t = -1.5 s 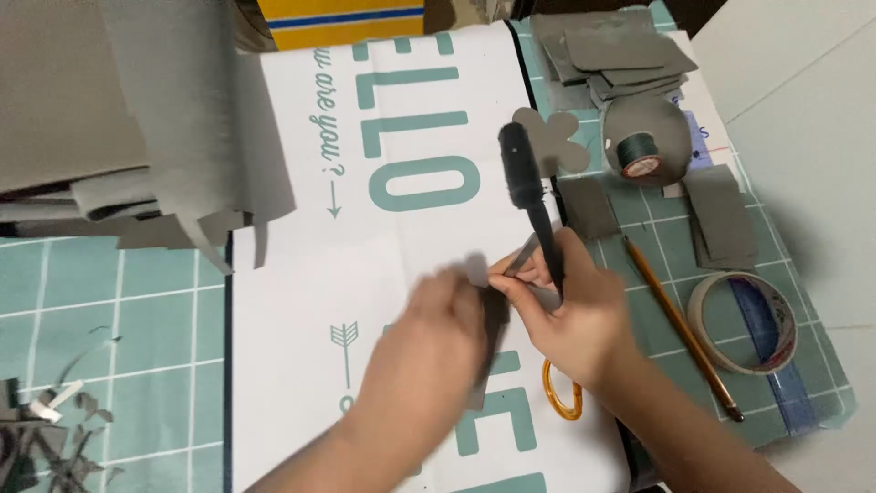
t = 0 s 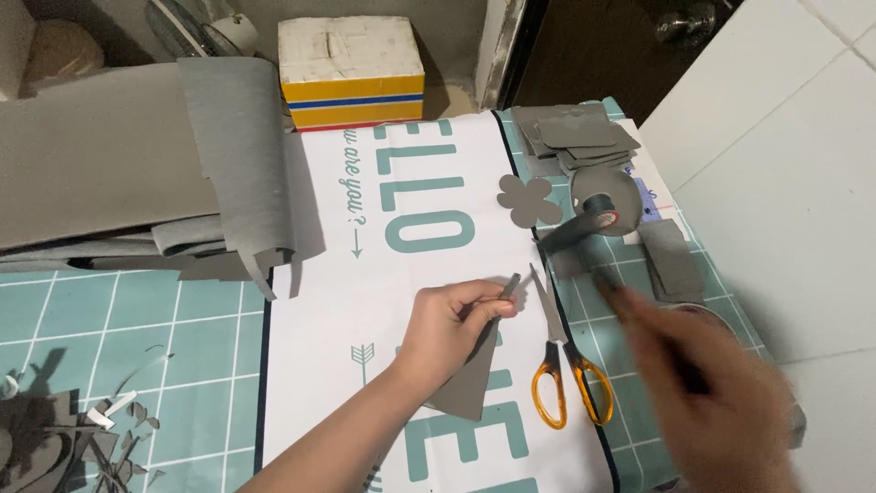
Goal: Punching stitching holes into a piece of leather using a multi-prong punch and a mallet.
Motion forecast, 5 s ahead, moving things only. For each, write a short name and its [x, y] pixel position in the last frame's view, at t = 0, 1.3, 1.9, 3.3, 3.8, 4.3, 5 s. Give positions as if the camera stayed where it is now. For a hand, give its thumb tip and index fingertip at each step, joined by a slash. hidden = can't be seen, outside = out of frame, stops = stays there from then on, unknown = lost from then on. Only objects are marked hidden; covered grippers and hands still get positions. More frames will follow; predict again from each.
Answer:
black hammer: [609, 288] [591, 300] [627, 274] [711, 259] [614, 294] [588, 292] [658, 269]
right hand: [639, 329]/[627, 302] [621, 338]/[607, 320] [641, 331]/[655, 326] [665, 354]/[683, 323] [634, 335]/[627, 306] [607, 332]/[593, 296] [688, 316]/[695, 298]

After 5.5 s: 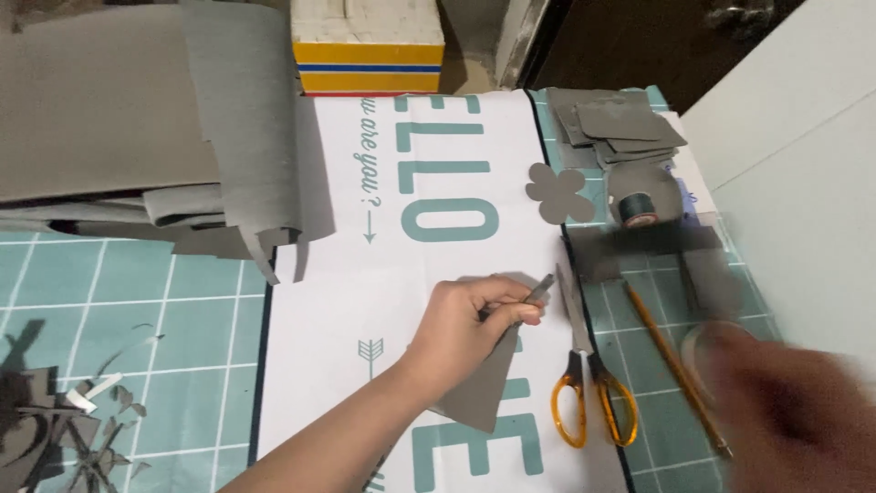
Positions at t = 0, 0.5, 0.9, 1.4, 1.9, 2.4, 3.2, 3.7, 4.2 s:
black hammer: [682, 304] [762, 297] [616, 313] [624, 313] [625, 309] [630, 317] [733, 287] [789, 276] [791, 277]
right hand: [719, 355]/[730, 329] [745, 356]/[770, 335] [651, 352]/[646, 342] [658, 356]/[654, 336] [667, 347]/[662, 332] [675, 355]/[674, 339] [701, 341]/[702, 325] [707, 349]/[718, 334] [720, 342]/[708, 352]

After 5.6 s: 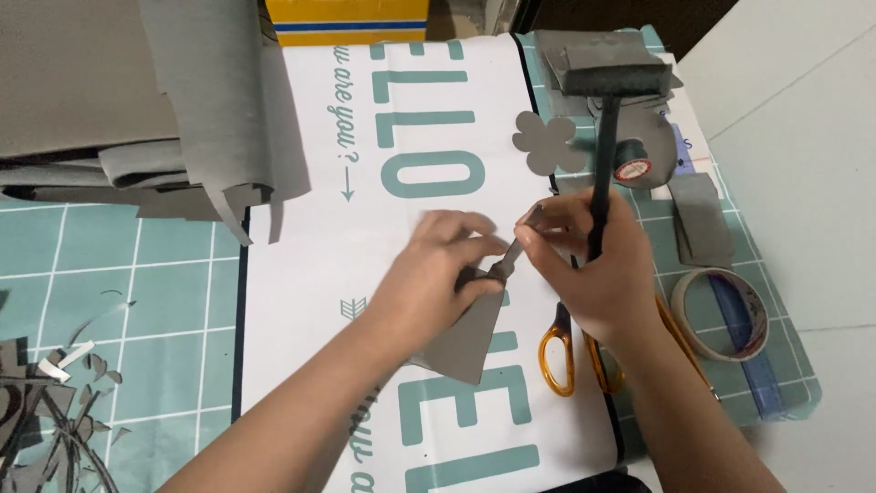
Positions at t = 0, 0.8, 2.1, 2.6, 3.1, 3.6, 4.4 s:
black hammer: [604, 164] [576, 176] [641, 157] [608, 165] [557, 166] stops
metal multi-prong punch: [517, 244] [527, 241] [569, 205] [539, 227] [510, 225] stops
gray leather rectangle with one ragged edge: [463, 331] [462, 324] [464, 335] [458, 311] [460, 328] stops
left hand: [502, 286]/[503, 254] [493, 303]/[489, 272] [493, 309]/[487, 263] [473, 316]/[461, 249] [465, 319]/[452, 275] [465, 314]/[462, 278] [465, 316]/[463, 277]
right hand: [523, 235]/[552, 224] [501, 260]/[537, 236] [548, 216]/[603, 219] [521, 237]/[542, 229] [496, 243]/[540, 229] stops

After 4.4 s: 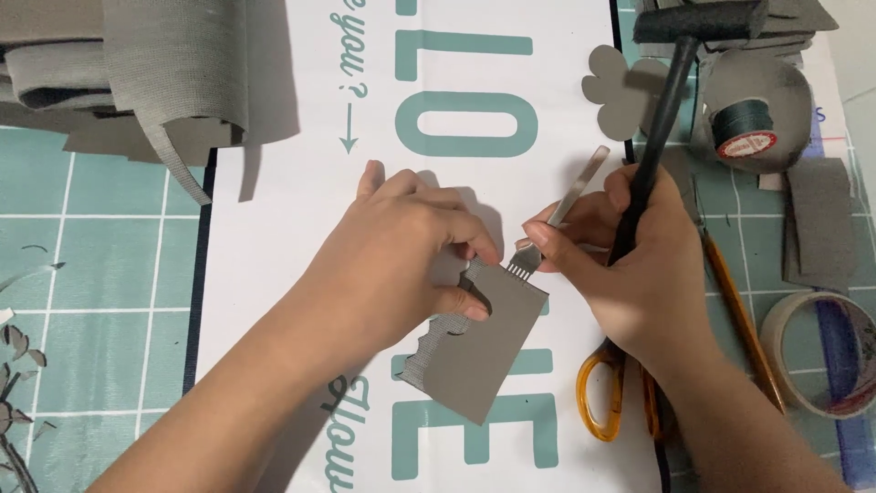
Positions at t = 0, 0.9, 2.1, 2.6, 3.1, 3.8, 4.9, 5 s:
black hammer: [657, 130] [657, 135] [633, 168] [836, 132] [717, 148] [710, 156] [693, 156] [689, 155]
metal multi-prong punch: [561, 212] [563, 215] [564, 233] [676, 188] [584, 231] [587, 232] [587, 249] [586, 249]
gray leather rectangle with one ragged edge: [479, 341] [478, 341] [472, 345] [480, 352] [513, 369] [505, 355] stops
left hand: [488, 323]/[491, 271] [488, 321]/[490, 273] [488, 322]/[487, 273] [486, 328]/[494, 275] [476, 331]/[451, 298] [481, 315]/[451, 286] [478, 316]/[458, 278] [478, 316]/[456, 278]
right hand: [536, 234]/[610, 220] [539, 234]/[611, 217] [523, 259]/[595, 263] [637, 195]/[734, 215] [550, 245]/[651, 230] [544, 250]/[640, 222] [536, 265]/[631, 222] [538, 264]/[631, 221]

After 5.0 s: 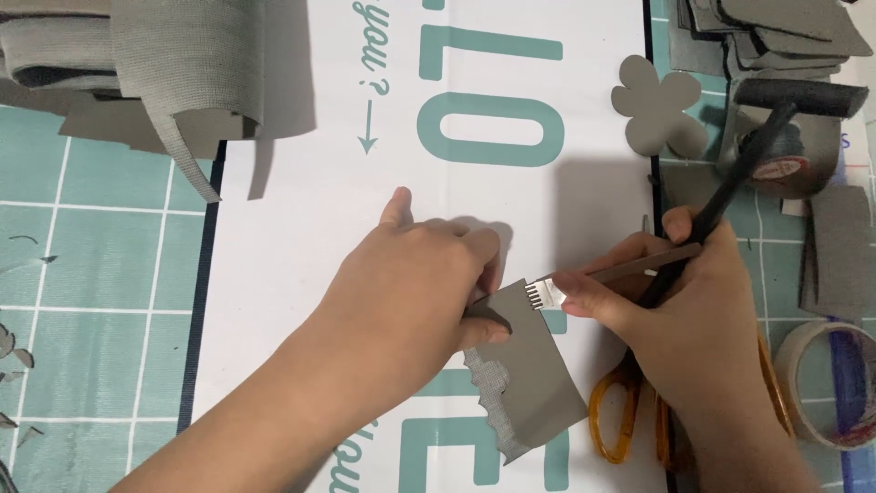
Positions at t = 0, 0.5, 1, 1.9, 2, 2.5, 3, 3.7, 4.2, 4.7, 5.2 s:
black hammer: [732, 185] [713, 180] [708, 174] [692, 153] [662, 157] [638, 175] [815, 264] [759, 353] outside outside [850, 316]
metal multi-prong punch: [613, 273] [611, 264] [610, 264] [611, 277] [600, 283] [618, 301] [609, 308] [579, 268] [579, 263] stops
left hand: [494, 333]/[474, 294] [493, 332]/[474, 294] [491, 331]/[473, 297] [495, 333]/[476, 298] [500, 340]/[480, 298] [622, 342]/[618, 290] [595, 332]/[593, 310] [575, 293]/[587, 299] [575, 292]/[590, 288] [570, 291]/[587, 284] [568, 294]/[582, 282]
right hand: [562, 285]/[662, 247] [566, 278]/[650, 242] [565, 281]/[651, 244] [552, 288]/[631, 270] [545, 290]/[615, 271] [564, 302]/[598, 275] [617, 367]/[730, 335] [781, 447]/[759, 376] [833, 453]/[804, 340] outside outside

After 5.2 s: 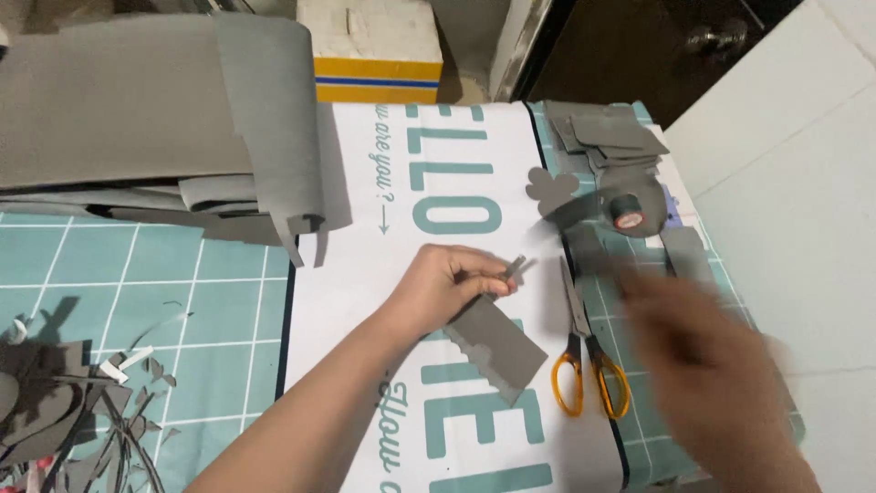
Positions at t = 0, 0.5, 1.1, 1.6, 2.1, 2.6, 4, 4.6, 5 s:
black hammer: [619, 267] [593, 278] [707, 267] [775, 268] [760, 265] [775, 265] [767, 286] [614, 284] [609, 280]
right hand: [662, 315]/[661, 280] [640, 317]/[623, 284] [657, 321]/[664, 289] [673, 321]/[688, 312] [669, 326]/[669, 302] [690, 330]/[705, 318] [696, 343]/[705, 288] [640, 307]/[629, 359] [637, 264]/[636, 336]

